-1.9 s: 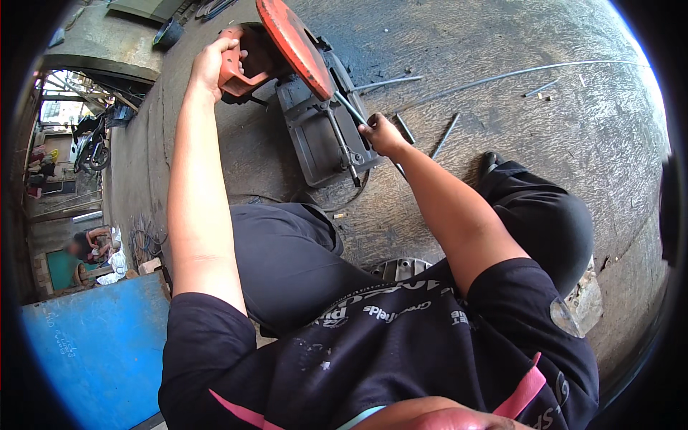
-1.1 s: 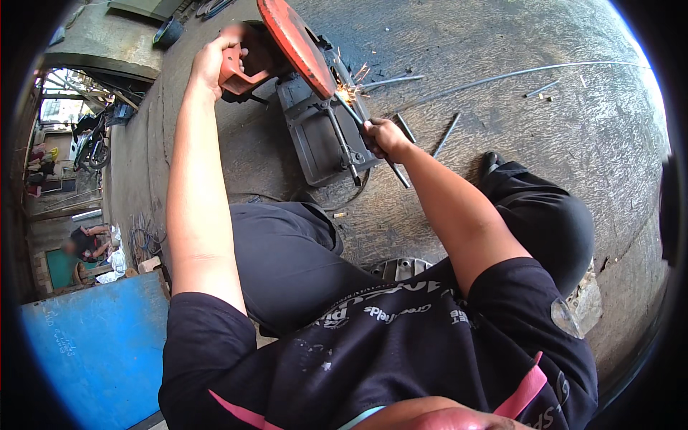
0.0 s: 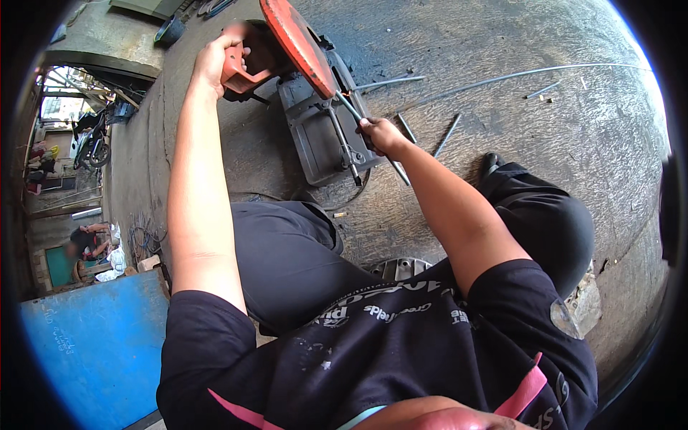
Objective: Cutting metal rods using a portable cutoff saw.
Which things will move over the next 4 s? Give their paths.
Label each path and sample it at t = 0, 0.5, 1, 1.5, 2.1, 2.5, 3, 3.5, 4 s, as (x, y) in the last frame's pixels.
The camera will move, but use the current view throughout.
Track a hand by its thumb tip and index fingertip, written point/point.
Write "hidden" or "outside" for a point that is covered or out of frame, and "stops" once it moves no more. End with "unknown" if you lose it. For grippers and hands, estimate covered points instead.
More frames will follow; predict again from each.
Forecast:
right hand: (359, 120)/(362, 133) (362, 123)/(369, 126) (361, 120)/(361, 135) (358, 121)/(358, 133) (360, 126)/(362, 143) (353, 132)/(363, 137) (361, 131)/(368, 126) (369, 125)/(369, 123) (370, 128)/(366, 124)

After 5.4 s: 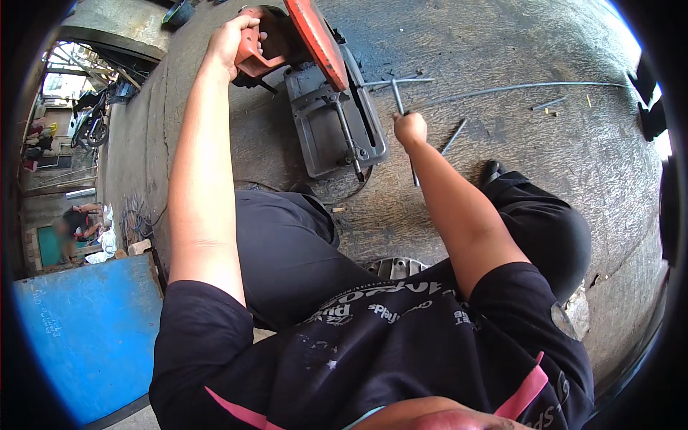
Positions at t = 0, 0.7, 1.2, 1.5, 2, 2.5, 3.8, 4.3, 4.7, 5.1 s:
short steel rod: (405, 129) (406, 89) (404, 87) (413, 84) (389, 115) (384, 132) (378, 138) (382, 136) (383, 127) (387, 125)
right hand: (393, 115)/(402, 121) (411, 63)/(407, 60) (393, 84)/(393, 87) (396, 86)/(401, 96) (389, 106)/(380, 120) (380, 120)/(379, 135) (368, 123)/(374, 138) (370, 120)/(373, 135) (373, 118)/(378, 125) (376, 116)/(386, 117)

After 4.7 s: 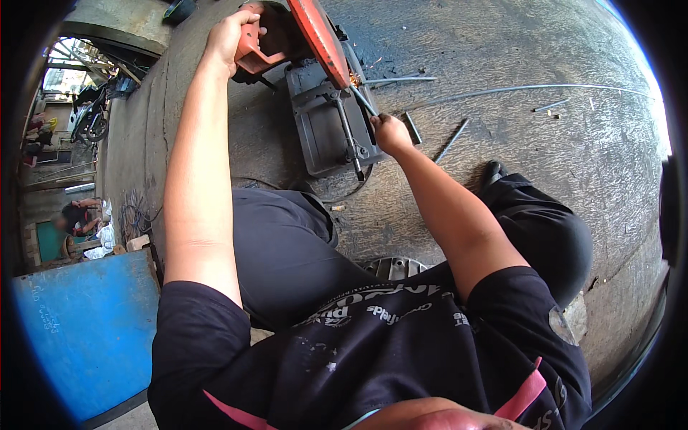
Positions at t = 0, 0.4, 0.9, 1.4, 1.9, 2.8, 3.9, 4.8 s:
short steel rod: (384, 126) (387, 123) (384, 127) (378, 134) (379, 129) (379, 134) stops

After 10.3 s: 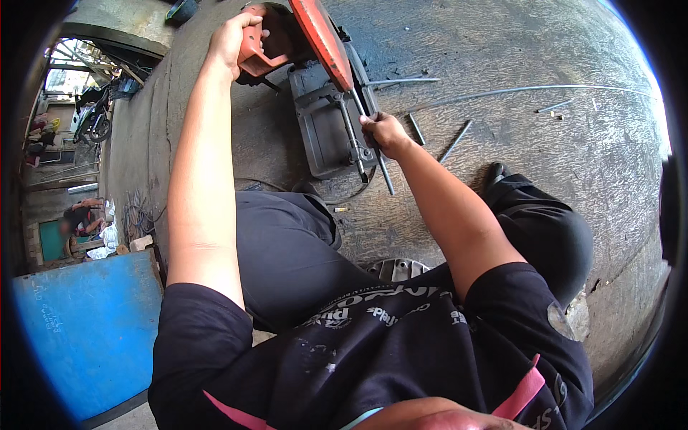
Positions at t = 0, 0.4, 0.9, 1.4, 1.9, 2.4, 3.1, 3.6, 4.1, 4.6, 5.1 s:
short steel rod: (374, 140) (377, 138) (376, 139) (378, 136) (383, 135) (418, 79) (409, 78) stops
right hand: (359, 117)/(365, 124) (357, 119)/(369, 123) (368, 113)/(365, 125) (359, 120)/(370, 125) (370, 113)/(372, 121) (393, 76)/(395, 73) (383, 80)/(386, 79) stops

